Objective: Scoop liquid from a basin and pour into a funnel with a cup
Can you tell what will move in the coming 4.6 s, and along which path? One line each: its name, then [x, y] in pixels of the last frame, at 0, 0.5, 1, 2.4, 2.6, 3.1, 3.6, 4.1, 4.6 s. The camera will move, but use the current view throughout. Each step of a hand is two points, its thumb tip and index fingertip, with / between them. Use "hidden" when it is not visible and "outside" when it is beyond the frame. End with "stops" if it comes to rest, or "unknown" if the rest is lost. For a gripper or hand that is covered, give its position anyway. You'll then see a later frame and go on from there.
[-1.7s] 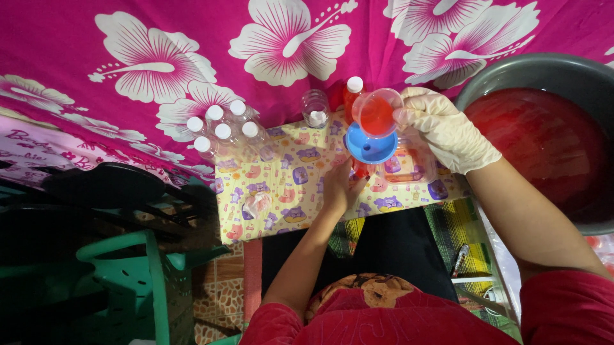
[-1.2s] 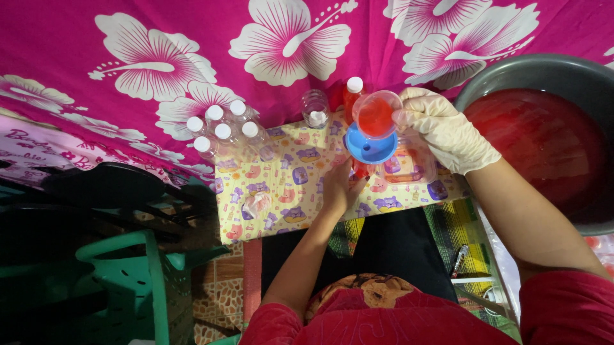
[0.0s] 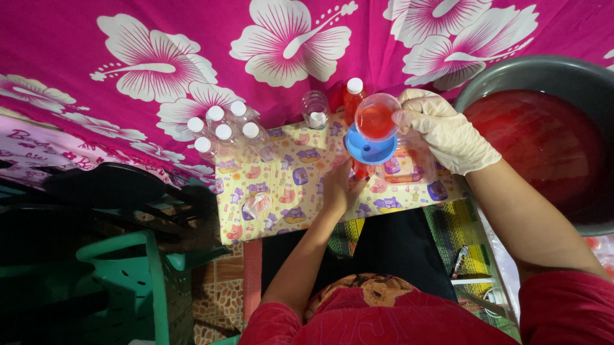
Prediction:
right hand: [391, 122]/[400, 135] [389, 120]/[400, 131] [392, 120]/[402, 129] [391, 119]/[403, 134] [391, 119]/[403, 134] [391, 117]/[403, 133] [388, 123]/[402, 137] [390, 122]/[405, 138] [395, 113]/[403, 120]

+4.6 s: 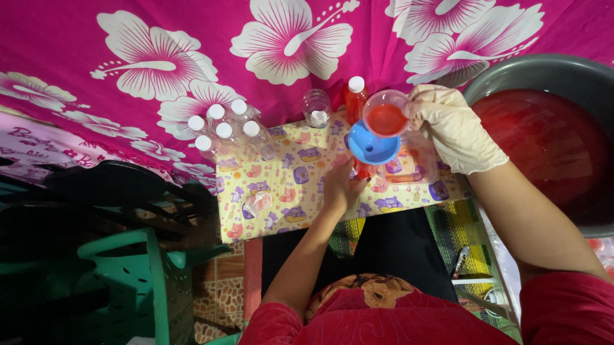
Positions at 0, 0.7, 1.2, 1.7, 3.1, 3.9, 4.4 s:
right hand: [399, 111]/[407, 118] [392, 120]/[405, 136] [395, 122]/[408, 136] stops

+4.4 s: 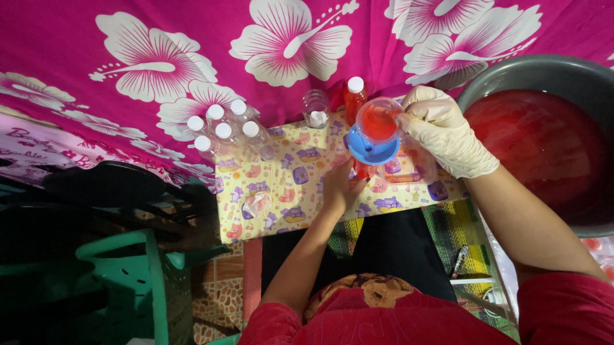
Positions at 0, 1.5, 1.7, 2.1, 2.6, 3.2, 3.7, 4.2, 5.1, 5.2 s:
clear plastic measuring cup: [380, 119] [381, 119] [380, 120] [380, 119] [380, 119] [382, 118] [386, 113] [390, 110] [385, 111] [385, 111]
right hand: [397, 117]/[410, 134] [396, 120]/[409, 134] [396, 121]/[409, 135] [397, 120]/[410, 134] [397, 118]/[411, 135] [398, 115]/[410, 132] [401, 114]/[413, 122] [404, 114]/[417, 113] [400, 109]/[413, 126] [400, 109]/[412, 125]

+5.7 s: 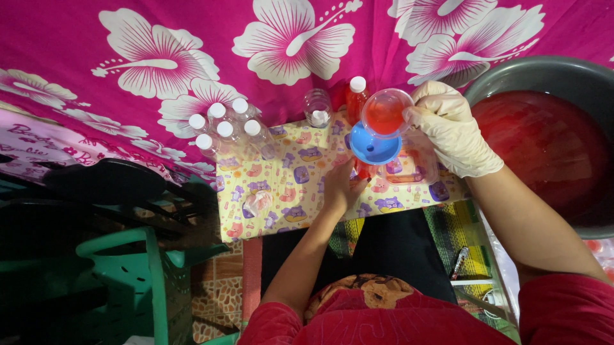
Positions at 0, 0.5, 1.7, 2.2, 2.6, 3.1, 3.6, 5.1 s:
left hand: [370, 180]/[361, 161] [371, 181]/[362, 160] [370, 179]/[361, 159] [369, 181]/[360, 161] [370, 181]/[360, 162] [370, 181]/[361, 161] [370, 181]/[360, 160] [361, 171]/[355, 149]

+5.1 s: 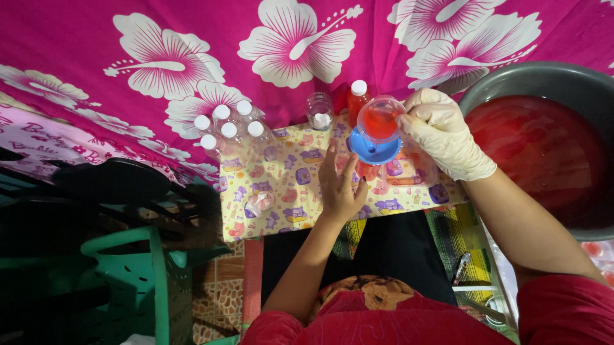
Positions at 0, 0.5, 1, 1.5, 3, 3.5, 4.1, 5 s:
left hand: [364, 176]/[357, 154] [361, 175]/[345, 158] [357, 175]/[354, 177] [361, 179]/[355, 186] [376, 191]/[355, 163] [380, 186]/[363, 171] [382, 185]/[366, 170] [381, 184]/[364, 166]
right hand: [397, 120]/[409, 135] [397, 119]/[409, 135] [397, 119]/[411, 135] [402, 122]/[414, 137] [398, 124]/[413, 140] [398, 125]/[414, 142] [399, 126]/[418, 143] [399, 121]/[414, 137]

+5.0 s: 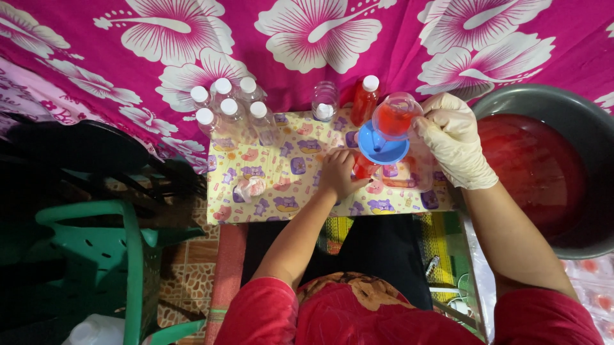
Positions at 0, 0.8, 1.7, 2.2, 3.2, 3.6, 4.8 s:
clear plastic measuring cup: [397, 115] [399, 114] [399, 114] [399, 114] [400, 113] [399, 114] [406, 107]

